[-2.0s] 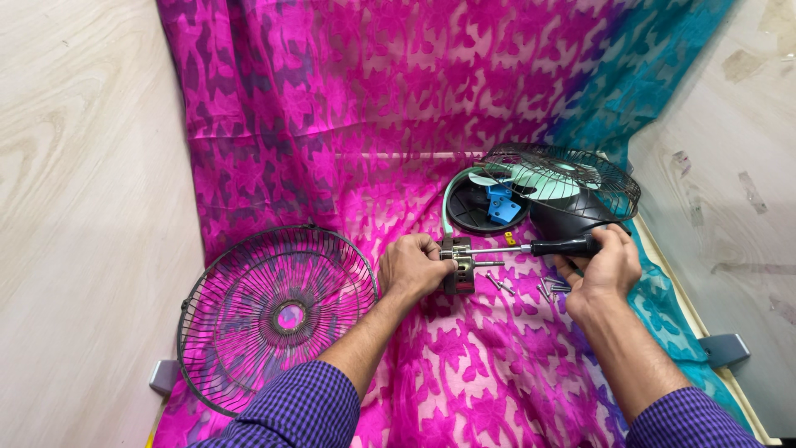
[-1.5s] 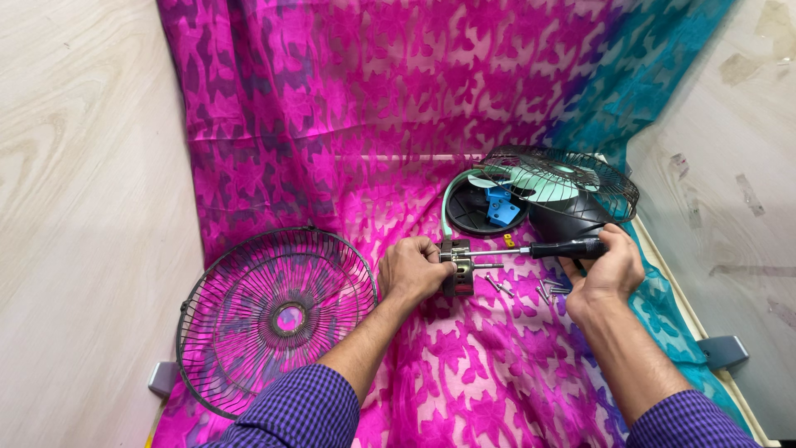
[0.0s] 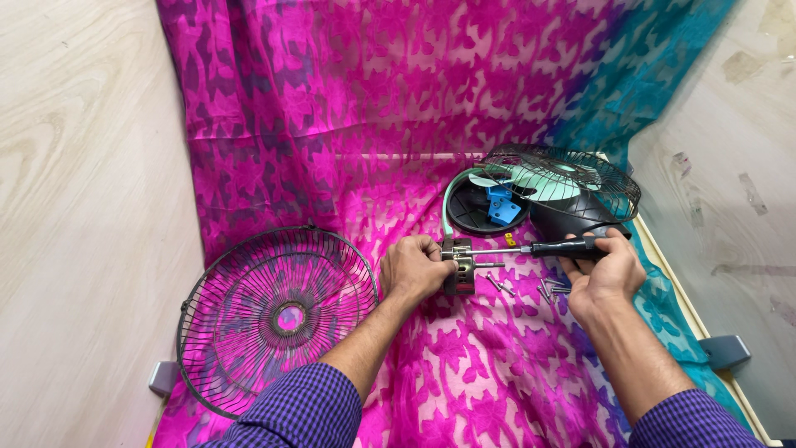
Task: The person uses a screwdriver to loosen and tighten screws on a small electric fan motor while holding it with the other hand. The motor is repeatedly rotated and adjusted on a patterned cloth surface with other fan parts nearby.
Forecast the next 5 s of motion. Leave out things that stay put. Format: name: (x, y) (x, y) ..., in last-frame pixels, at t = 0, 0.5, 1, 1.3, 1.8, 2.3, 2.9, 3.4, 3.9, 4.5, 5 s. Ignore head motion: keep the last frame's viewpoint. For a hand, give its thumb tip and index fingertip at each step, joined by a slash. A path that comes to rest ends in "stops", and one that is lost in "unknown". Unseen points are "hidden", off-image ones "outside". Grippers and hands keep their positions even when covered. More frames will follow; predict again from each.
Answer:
right hand: (602, 238)/(607, 223) (602, 241)/(608, 225) (596, 241)/(608, 228) (592, 231)/(607, 231) (592, 230)/(608, 225) (597, 233)/(604, 220) (602, 233)/(608, 219) (591, 225)/(604, 221) stops

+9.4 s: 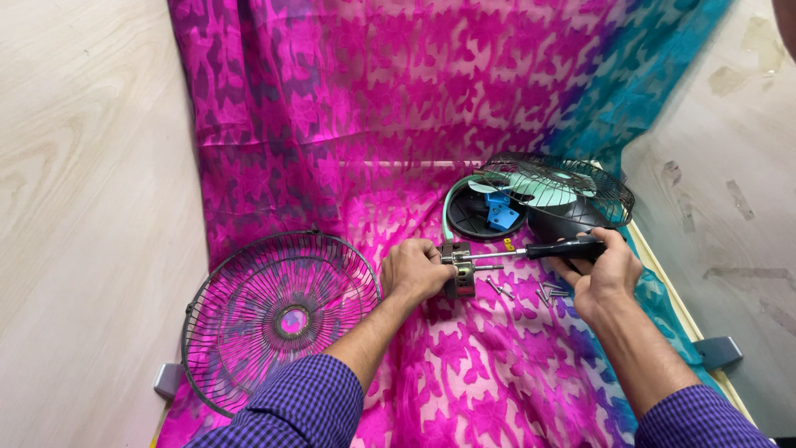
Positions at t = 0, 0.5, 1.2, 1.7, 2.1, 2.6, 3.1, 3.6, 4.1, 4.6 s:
left hand: (450, 270)/(436, 271) (451, 272)/(437, 272) (450, 276)/(433, 277) (449, 275)/(432, 276) (447, 275)/(432, 275) (448, 274)/(438, 257) (450, 274)/(436, 250) stops
right hand: (598, 228)/(591, 232) (588, 232)/(596, 228) (596, 239)/(592, 225) (595, 236)/(589, 227) (582, 224)/(586, 224) (581, 231)/(591, 220) (577, 231)/(592, 221) (581, 234)/(589, 222) (586, 238)/(592, 223) (577, 237)/(588, 222)

